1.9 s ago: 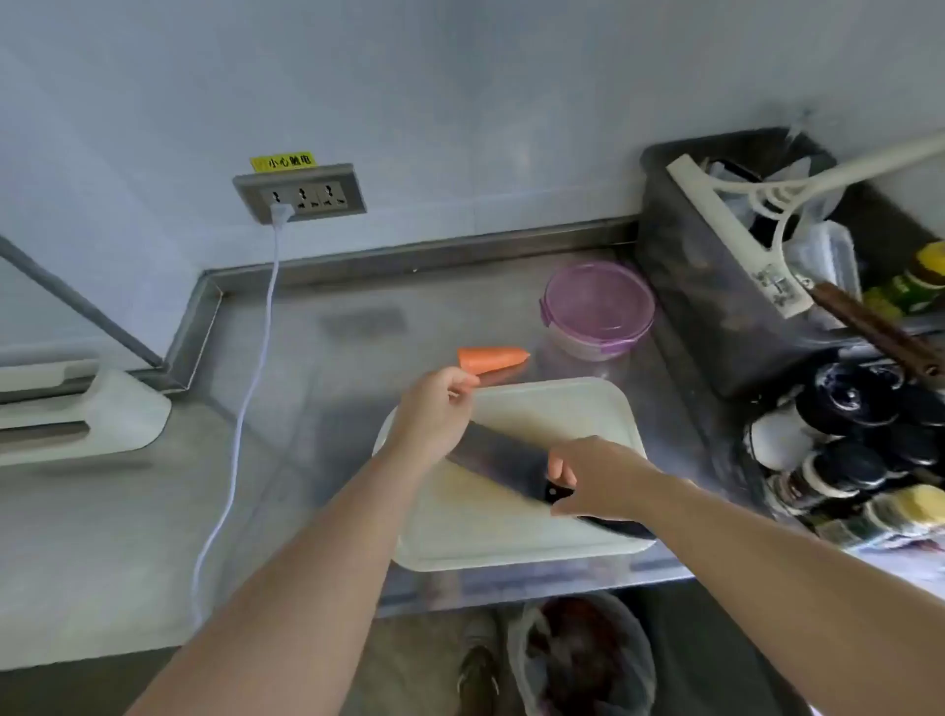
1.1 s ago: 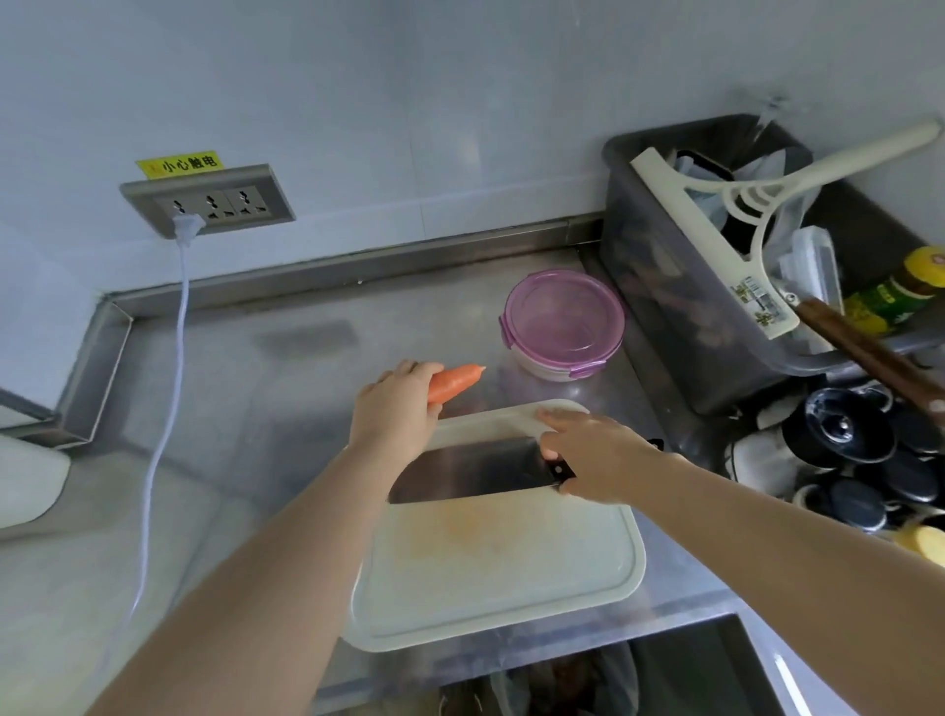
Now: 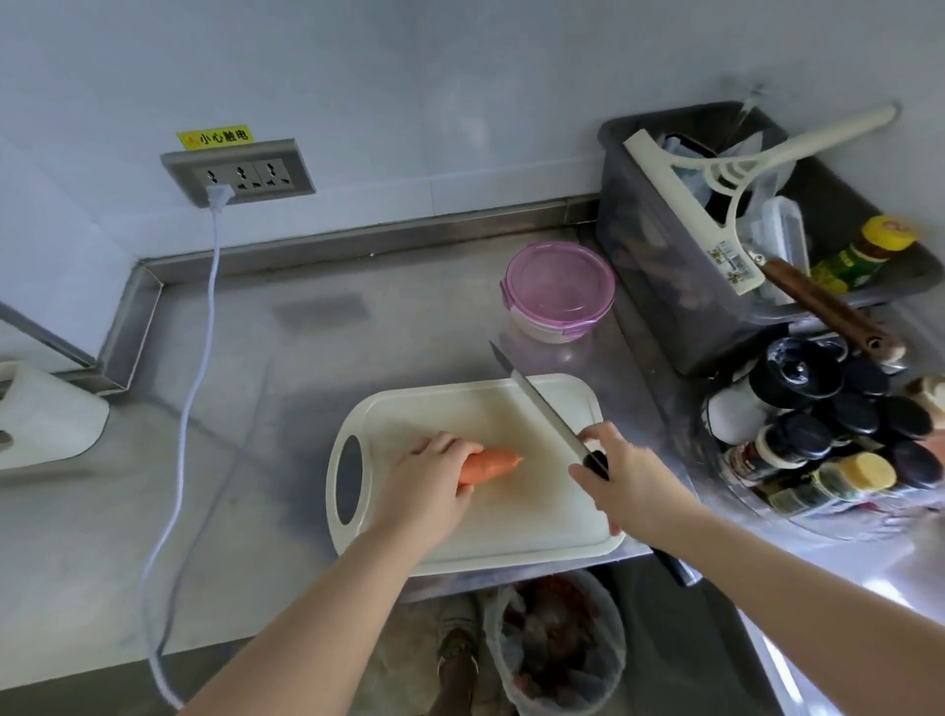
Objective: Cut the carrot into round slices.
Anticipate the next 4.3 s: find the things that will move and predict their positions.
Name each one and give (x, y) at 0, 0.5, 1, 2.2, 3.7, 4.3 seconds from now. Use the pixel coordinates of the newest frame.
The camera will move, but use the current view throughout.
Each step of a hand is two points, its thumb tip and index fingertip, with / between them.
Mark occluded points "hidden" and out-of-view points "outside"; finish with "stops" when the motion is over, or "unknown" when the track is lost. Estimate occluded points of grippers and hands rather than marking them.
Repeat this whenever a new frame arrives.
carrot: (483, 468) (479, 468) (479, 469) (520, 448) (445, 412) (468, 460)
black-handled kitchen knife: (561, 428) (530, 421) (513, 439) (626, 435) (620, 426) (545, 423)
left hand: (467, 476)/(482, 438) (477, 477)/(479, 444) (481, 478)/(481, 448) (517, 458)/(516, 423) (599, 352)/(634, 345) (463, 463)/(483, 430)
right hand: (572, 461)/(577, 443) (561, 446)/(559, 451) (548, 479)/(538, 463) (660, 477)/(649, 448) (664, 514)/(644, 448) (579, 451)/(565, 444)

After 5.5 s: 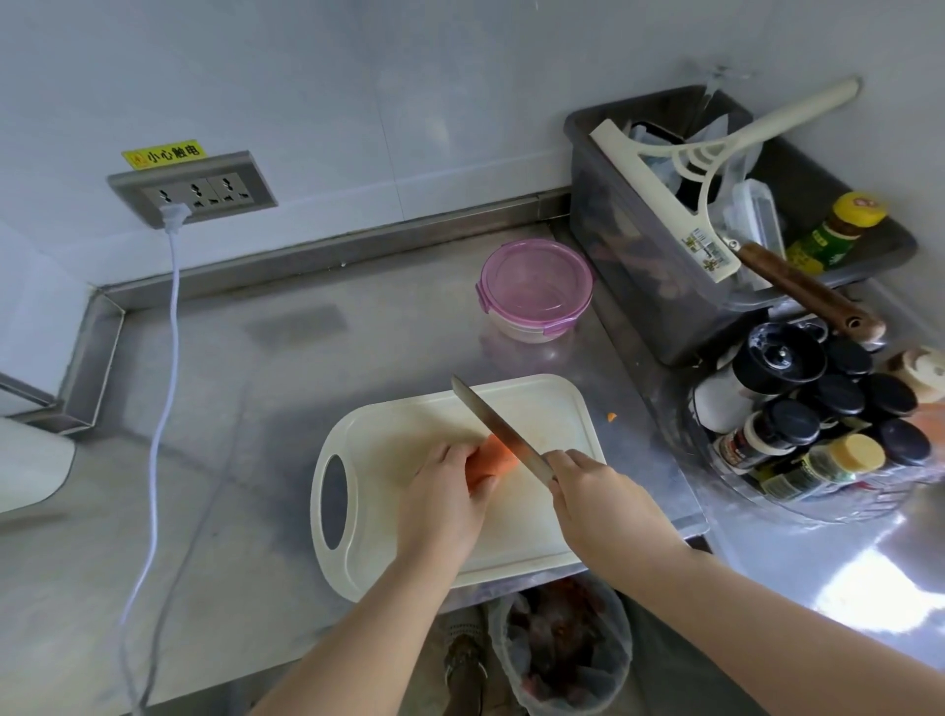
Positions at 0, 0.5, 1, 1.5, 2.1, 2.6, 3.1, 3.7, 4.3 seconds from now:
left hand: (490, 462)/(478, 442) (492, 469)/(480, 448) (491, 466)/(482, 448) (497, 471)/(482, 445) (493, 466)/(482, 444) (492, 466)/(484, 443) (494, 464)/(482, 443) (494, 468)/(482, 438) (460, 416)/(457, 394)
right hand: (561, 478)/(541, 461) (574, 501)/(550, 472) (574, 489)/(542, 471) (546, 464)/(540, 463) (565, 476)/(548, 468) (576, 492)/(547, 467) (570, 487)/(542, 467) (538, 456)/(541, 453) (608, 528)/(571, 482)

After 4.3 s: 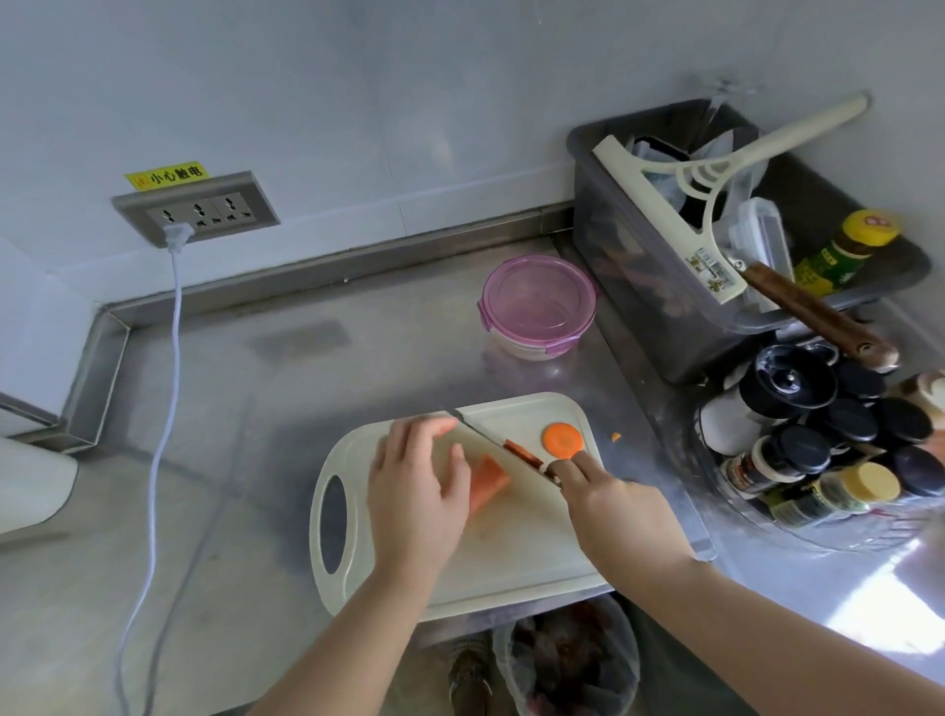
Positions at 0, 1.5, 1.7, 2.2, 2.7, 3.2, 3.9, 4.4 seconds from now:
black-handled kitchen knife: (514, 455) (607, 417) (622, 412) (580, 420) (515, 461) (502, 456) (492, 454) (504, 440)
round carrot slice: (523, 453) (536, 391) (564, 439) stops
left hand: (460, 440)/(456, 417) (530, 382)/(528, 372) (559, 430)/(554, 417) (490, 416)/(490, 405) (484, 487)/(476, 451) stops
right hand: (611, 554)/(573, 506) (646, 455)/(634, 448) (658, 454)/(654, 456) (620, 460)/(614, 463) (564, 499)/(545, 481) (557, 496)/(535, 475) (567, 507)/(541, 484) (548, 479)/(541, 472)

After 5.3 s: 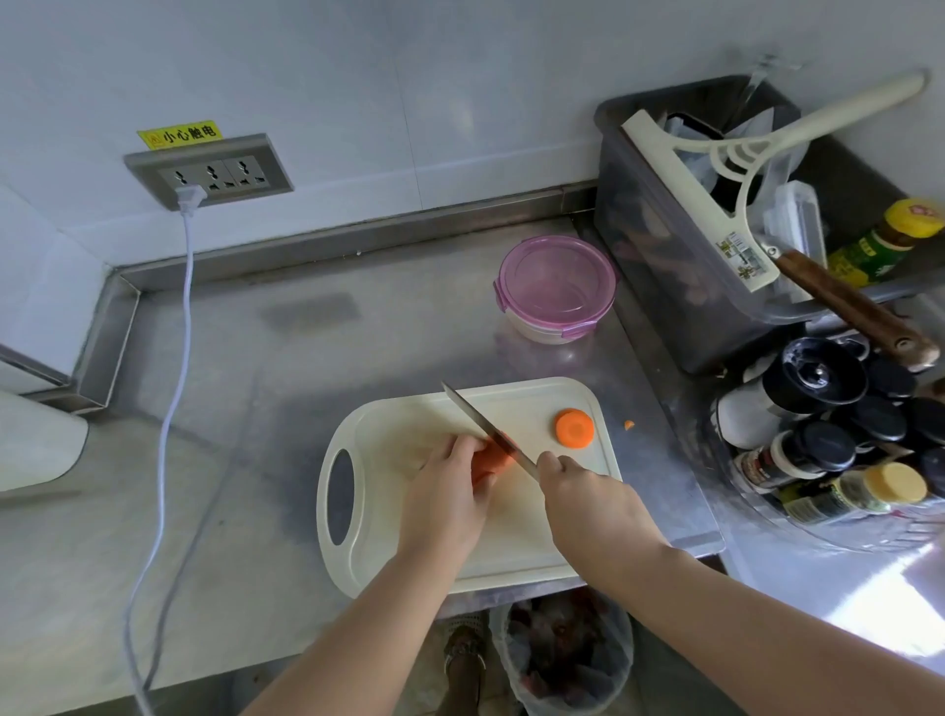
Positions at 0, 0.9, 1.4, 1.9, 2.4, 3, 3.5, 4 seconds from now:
right hand: (573, 493)/(548, 470) (560, 472)/(551, 455) (565, 482)/(543, 464) (558, 481)/(533, 463) (547, 478)/(526, 459) (559, 462)/(542, 452) (562, 479)/(542, 464) (552, 482)/(531, 468)

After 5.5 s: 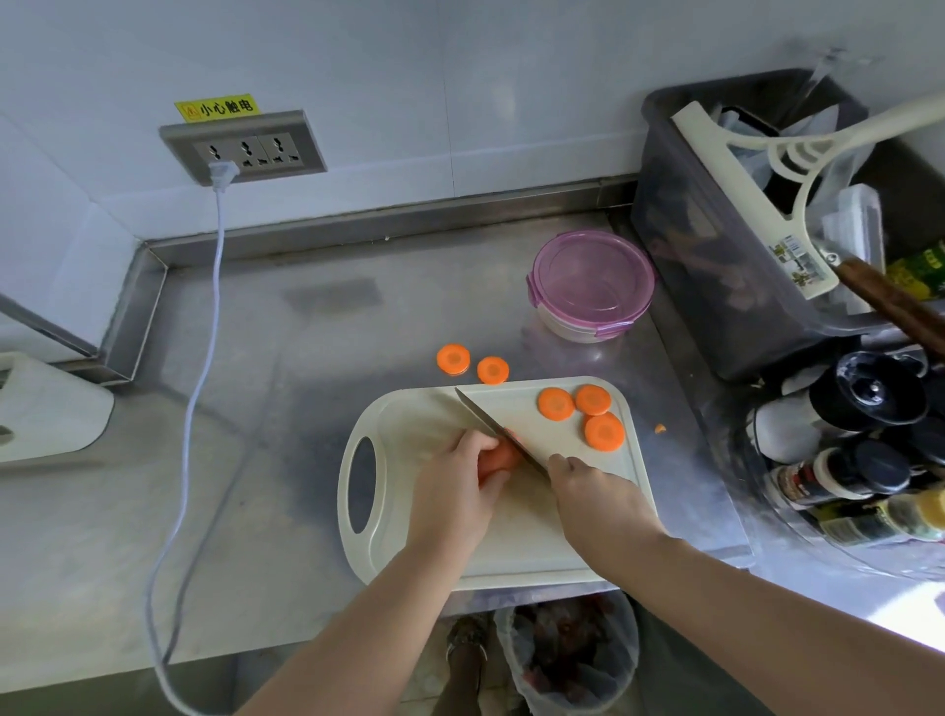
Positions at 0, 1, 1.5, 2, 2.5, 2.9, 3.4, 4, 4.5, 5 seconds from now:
black-handled kitchen knife: (509, 438) (522, 435) (523, 438) (524, 439) (516, 439) (526, 422) (517, 436) stops
right hand: (580, 491)/(556, 472) (578, 479)/(567, 474) (581, 481)/(571, 473) (586, 484)/(573, 474) (576, 486)/(559, 470) (568, 458)/(572, 457) (576, 479)/(563, 471) (581, 485)/(563, 467) (558, 465)/(563, 467) (582, 476)/(571, 470)

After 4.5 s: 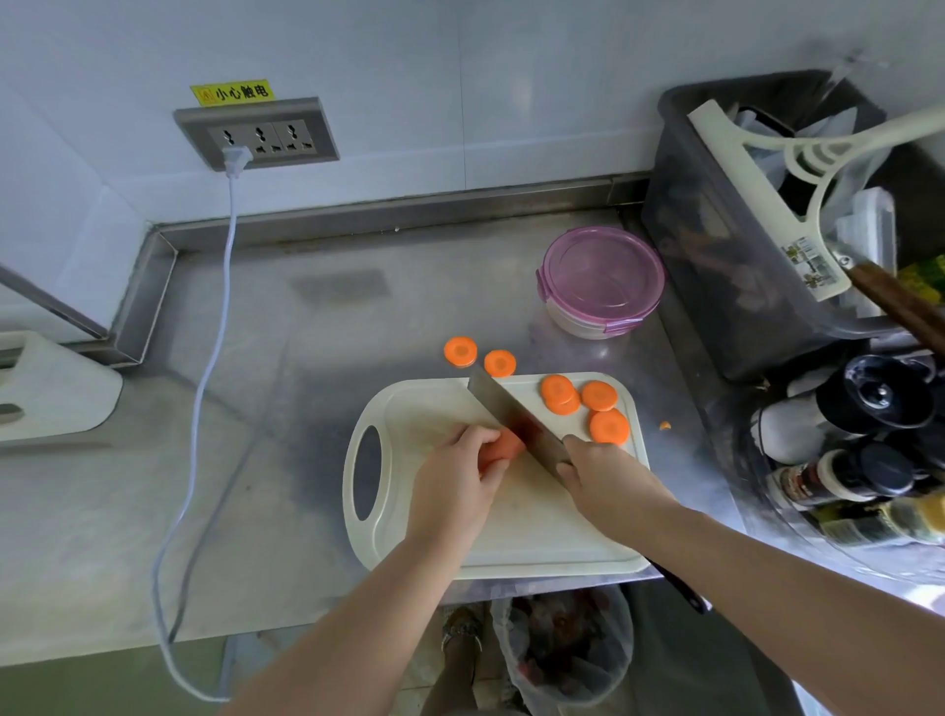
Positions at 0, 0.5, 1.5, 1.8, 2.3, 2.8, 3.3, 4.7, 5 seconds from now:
right hand: (562, 459)/(568, 462) (587, 470)/(576, 464) (570, 451)/(576, 454) (582, 468)/(574, 460) (576, 470)/(568, 462) (582, 475)/(569, 460) (578, 479)/(558, 466) (573, 480)/(559, 468) (569, 478)/(557, 472)

